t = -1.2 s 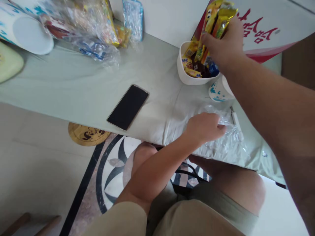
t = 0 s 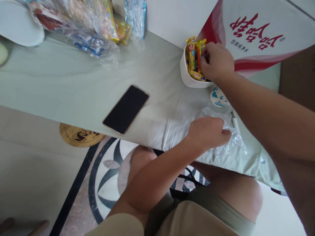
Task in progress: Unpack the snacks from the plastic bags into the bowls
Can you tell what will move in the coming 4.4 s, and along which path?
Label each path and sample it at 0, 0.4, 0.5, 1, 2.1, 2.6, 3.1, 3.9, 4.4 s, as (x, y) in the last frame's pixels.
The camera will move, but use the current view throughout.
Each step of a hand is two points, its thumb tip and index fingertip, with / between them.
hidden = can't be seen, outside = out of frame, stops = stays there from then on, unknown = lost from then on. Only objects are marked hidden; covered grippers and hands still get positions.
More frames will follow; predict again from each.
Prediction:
clear plastic bag: (224, 134) (223, 134) (243, 131) (236, 127) (248, 121) (253, 120) (249, 118) (222, 127) (221, 129)
left hand: (226, 132)/(220, 136) (239, 136)/(223, 138) (243, 137)/(227, 138) (218, 111)/(216, 114) (221, 91)/(205, 106) (223, 96)/(212, 106) (209, 110)/(206, 112) (201, 112)/(200, 112) (206, 110)/(195, 112)
right hand: (202, 60)/(202, 57) (259, 79)/(256, 79) (279, 107)/(277, 109) (266, 144)/(249, 139) (268, 136)/(265, 123) (273, 133)/(288, 121) (267, 139)/(272, 131) (245, 137)/(240, 132) (246, 141)/(242, 135)

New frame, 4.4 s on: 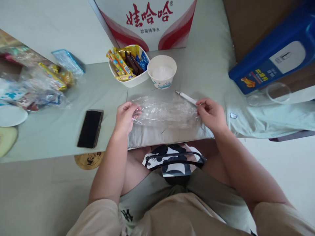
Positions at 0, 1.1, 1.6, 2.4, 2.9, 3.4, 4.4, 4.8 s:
clear plastic bag: (166, 111) (158, 119) (172, 127) (169, 106) (175, 115) (171, 108) (166, 110) (171, 103)
left hand: (139, 104)/(133, 110) (143, 112)/(141, 102) (166, 114)/(164, 103) (160, 100)/(160, 99) (151, 95)/(153, 103) (164, 106)/(161, 102) (153, 100)/(151, 105) (154, 100)/(146, 97)
right hand: (198, 109)/(195, 106) (184, 140)/(173, 122) (171, 125)/(171, 121) (175, 106)/(172, 101) (183, 97)/(180, 99) (179, 97)/(183, 89) (178, 100)/(177, 110) (176, 104)/(181, 99)

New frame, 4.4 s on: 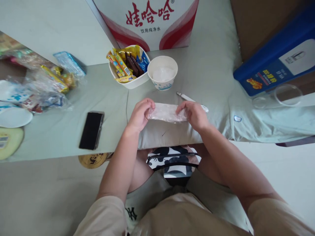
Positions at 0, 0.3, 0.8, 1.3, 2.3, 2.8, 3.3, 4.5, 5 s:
clear plastic bag: (166, 113) (172, 105) (171, 111) (170, 107) hidden hidden hidden hidden hidden
clear plastic bag: (55, 101) (55, 101) (55, 101) (55, 101) (55, 101) (55, 101) (59, 103) (164, 108) (163, 105)
blue cookie packets: (55, 102) (55, 102) (55, 102) (55, 102) (55, 102) (56, 103) (57, 104) (168, 113) (163, 113)
left hand: (153, 104)/(151, 108) (154, 102)/(146, 99) (170, 109)/(172, 106) (169, 109)/(163, 106) (167, 85)/(172, 81) (72, 88)/(78, 91) (75, 108)/(59, 107) (160, 108)/(164, 109) (156, 107)/(157, 117)
right hand: (179, 103)/(177, 113) (177, 107)/(182, 102) (171, 110)/(176, 111) (172, 108)/(177, 110) (175, 98)/(174, 104) (176, 103)/(176, 109) (167, 117)/(169, 122) (172, 119)/(171, 113) (168, 116)/(169, 116)

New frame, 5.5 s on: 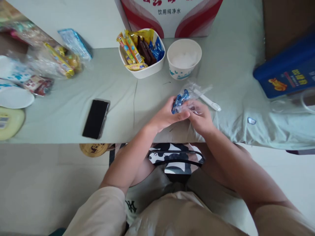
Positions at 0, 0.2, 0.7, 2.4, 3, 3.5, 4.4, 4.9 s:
clear plastic bag: (188, 98) (190, 97) (195, 95) (184, 100) (182, 100) (165, 87) (151, 79) (176, 98)
blue cookie packets: (180, 102) (182, 102) (186, 104) (183, 98) (182, 99) (166, 88) (152, 80) (176, 100)
white utility knife: (208, 101) (208, 101) (208, 101) (208, 101) (208, 101) (201, 91) (187, 94) (195, 96)
left hand: (189, 113)/(185, 100) (193, 118)/(183, 96) (185, 116)/(184, 97) (185, 103)/(172, 106) (184, 105)/(174, 89) (166, 92)/(153, 80) (154, 82)/(140, 78) (173, 107)/(166, 86)
right hand: (181, 107)/(182, 110) (187, 104)/(186, 107) (188, 103)/(190, 94) (182, 105)/(189, 95) (186, 104)/(188, 97) (201, 99)/(198, 99) (193, 100)/(190, 105) (199, 100)/(198, 94)

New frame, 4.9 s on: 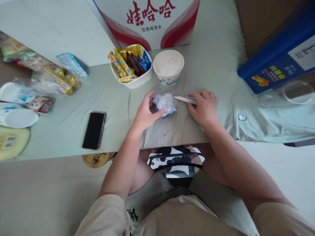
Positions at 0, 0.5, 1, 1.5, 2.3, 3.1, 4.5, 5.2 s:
clear plastic bag: (165, 104) (165, 108) (171, 99) (179, 100) (165, 94) (119, 106) (154, 112) (153, 112)
blue cookie packets: (165, 106) (166, 112) (171, 102) (170, 108) (173, 117) (180, 111) hidden (132, 52)
left hand: (165, 112)/(156, 93) (153, 107)/(151, 105) (141, 102)/(136, 97) (156, 109)/(155, 115) (145, 98)/(146, 117) (79, 98)/(86, 108) (151, 119)/(157, 122) (150, 118)/(157, 120)
right hand: (189, 103)/(188, 97) (175, 113)/(171, 106) (200, 101)/(196, 95) (204, 91)/(207, 85) (176, 105)/(172, 107) (173, 112)/(183, 107) unknown

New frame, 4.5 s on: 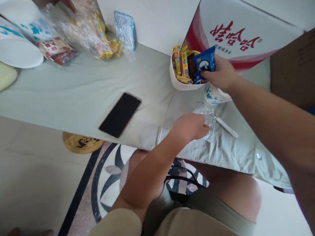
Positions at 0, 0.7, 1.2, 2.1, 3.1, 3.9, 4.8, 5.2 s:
clear plastic bag: (207, 123) (204, 122) (206, 124) (223, 126) (229, 117) (228, 112) (221, 126) (214, 147)
blue cookie packets: hidden (206, 60) (204, 69) stops
left hand: (203, 128)/(200, 133) (204, 127)/(202, 130) (203, 128)/(202, 133) (221, 108)/(208, 114) (204, 96)/(200, 101) (216, 96)/(202, 105) (195, 98)/(193, 99) (215, 129)/(210, 128)

